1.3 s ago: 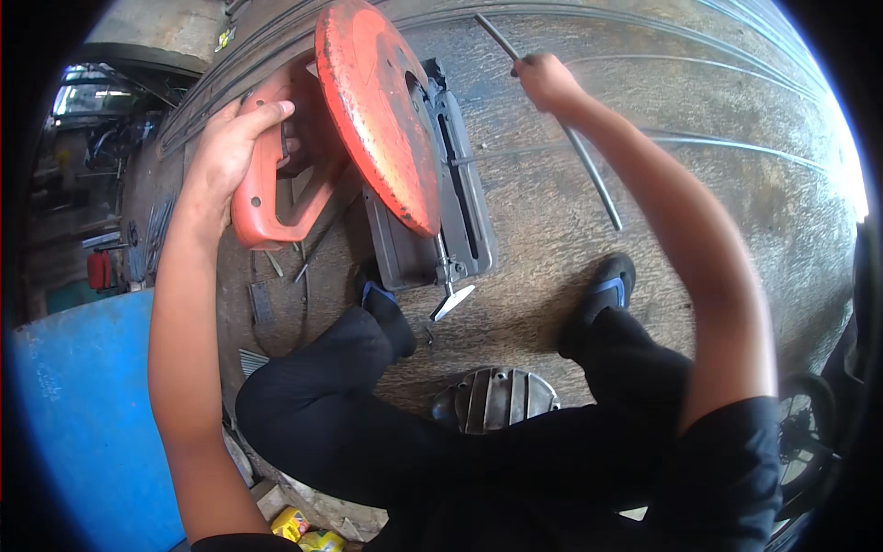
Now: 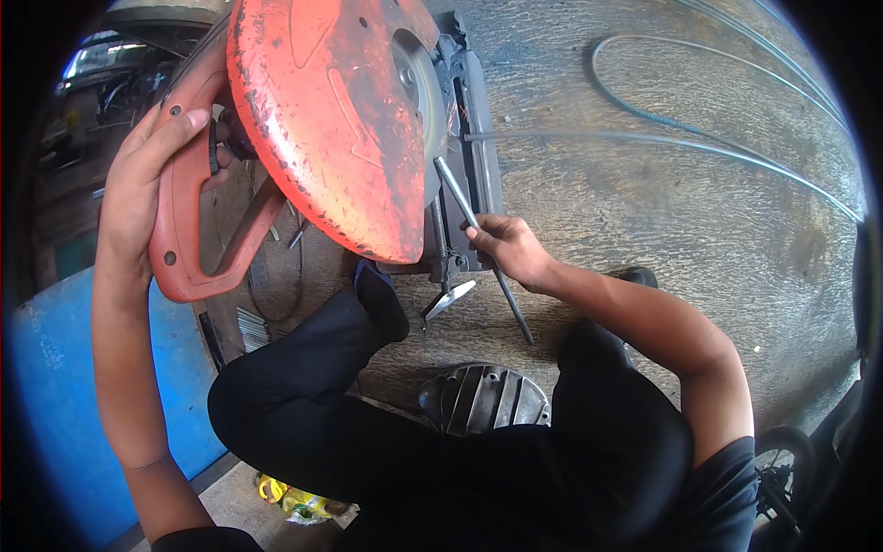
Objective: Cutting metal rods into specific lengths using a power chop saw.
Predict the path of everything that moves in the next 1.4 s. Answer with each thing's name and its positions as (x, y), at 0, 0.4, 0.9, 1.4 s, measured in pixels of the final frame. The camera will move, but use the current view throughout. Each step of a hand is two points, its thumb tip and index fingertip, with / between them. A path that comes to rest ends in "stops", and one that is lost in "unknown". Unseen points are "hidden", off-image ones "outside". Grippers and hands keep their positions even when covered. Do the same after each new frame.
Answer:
short metal rod: (488, 253) (534, 203) (547, 184) (560, 176)
right hand: (470, 232)/(464, 238) (506, 180)/(501, 200) (511, 174)/(513, 191) (518, 169)/(518, 170)

